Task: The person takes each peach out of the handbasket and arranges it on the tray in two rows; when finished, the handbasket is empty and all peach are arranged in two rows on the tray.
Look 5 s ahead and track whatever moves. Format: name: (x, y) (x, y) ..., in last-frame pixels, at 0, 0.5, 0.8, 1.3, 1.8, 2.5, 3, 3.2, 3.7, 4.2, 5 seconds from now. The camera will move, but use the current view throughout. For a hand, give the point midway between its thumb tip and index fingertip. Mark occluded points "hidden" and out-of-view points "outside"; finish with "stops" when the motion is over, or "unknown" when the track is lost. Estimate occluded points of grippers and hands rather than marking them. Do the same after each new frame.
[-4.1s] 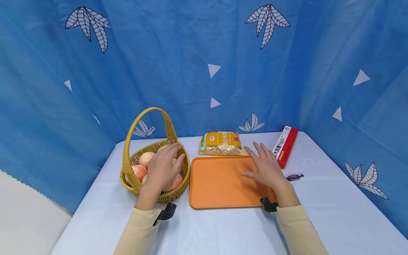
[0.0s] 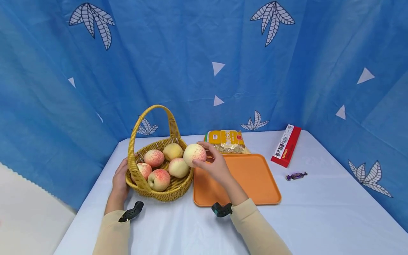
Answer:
pink and yellow peach: (194, 155) (210, 153) (211, 158) (212, 161) (215, 159) (218, 158) stops
right hand: (194, 153) (208, 150) (208, 154) (210, 156) (213, 156) (215, 157) (220, 154) (223, 151) (221, 145) (216, 154) (214, 156)

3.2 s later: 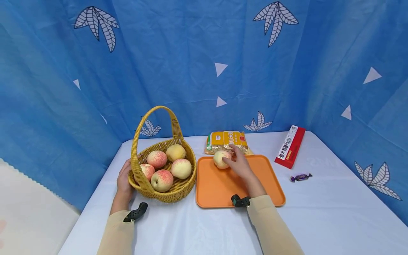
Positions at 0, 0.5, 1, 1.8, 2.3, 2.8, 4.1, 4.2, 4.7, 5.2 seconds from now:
right hand: (226, 152) (224, 146) (219, 155) (216, 158) (214, 156) (212, 162) (201, 154) (196, 156) (181, 164) (176, 167)

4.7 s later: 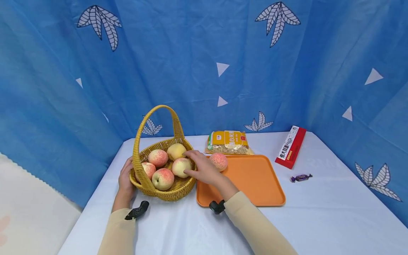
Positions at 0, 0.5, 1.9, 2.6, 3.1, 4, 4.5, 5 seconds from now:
pink and yellow peach: (182, 167) (181, 167) (180, 165) (184, 165) (192, 160) (215, 151) (228, 150) (235, 152)
right hand: (182, 163) (177, 166) (176, 164) (183, 164) (191, 161) (213, 150) (227, 148) (234, 150)

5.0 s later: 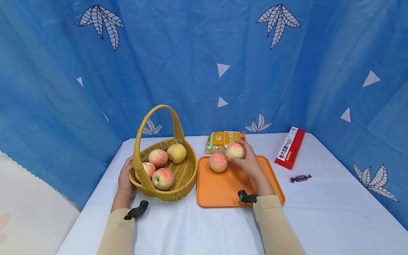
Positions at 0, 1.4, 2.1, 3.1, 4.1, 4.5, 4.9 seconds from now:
pink and yellow peach: (235, 152) (236, 161) (236, 162) hidden (237, 162) stops
right hand: (234, 150) (234, 158) (234, 152) (213, 151) (188, 164) (180, 169) (170, 172)

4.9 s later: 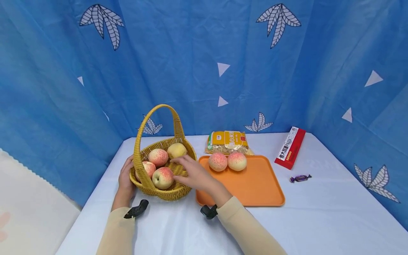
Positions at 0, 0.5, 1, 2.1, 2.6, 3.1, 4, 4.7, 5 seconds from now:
red-blushed peach: (163, 178) (162, 178) (162, 177) (161, 178) (160, 172) (169, 170) (192, 157) (215, 151) (221, 150)
right hand: (170, 171) (161, 173) (159, 174) (159, 178) (160, 172) (169, 171) (192, 156) (210, 148) (216, 146)

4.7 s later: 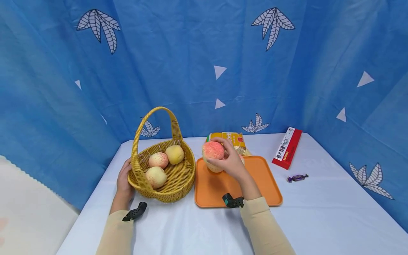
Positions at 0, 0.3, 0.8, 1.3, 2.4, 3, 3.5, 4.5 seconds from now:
red-blushed peach: (214, 152) (219, 151) (229, 152) (235, 150) (250, 153) (254, 157) (253, 162) (254, 162)
right hand: (209, 149) (214, 148) (223, 148) (229, 147) (245, 150) (249, 155) (247, 156) (250, 149)

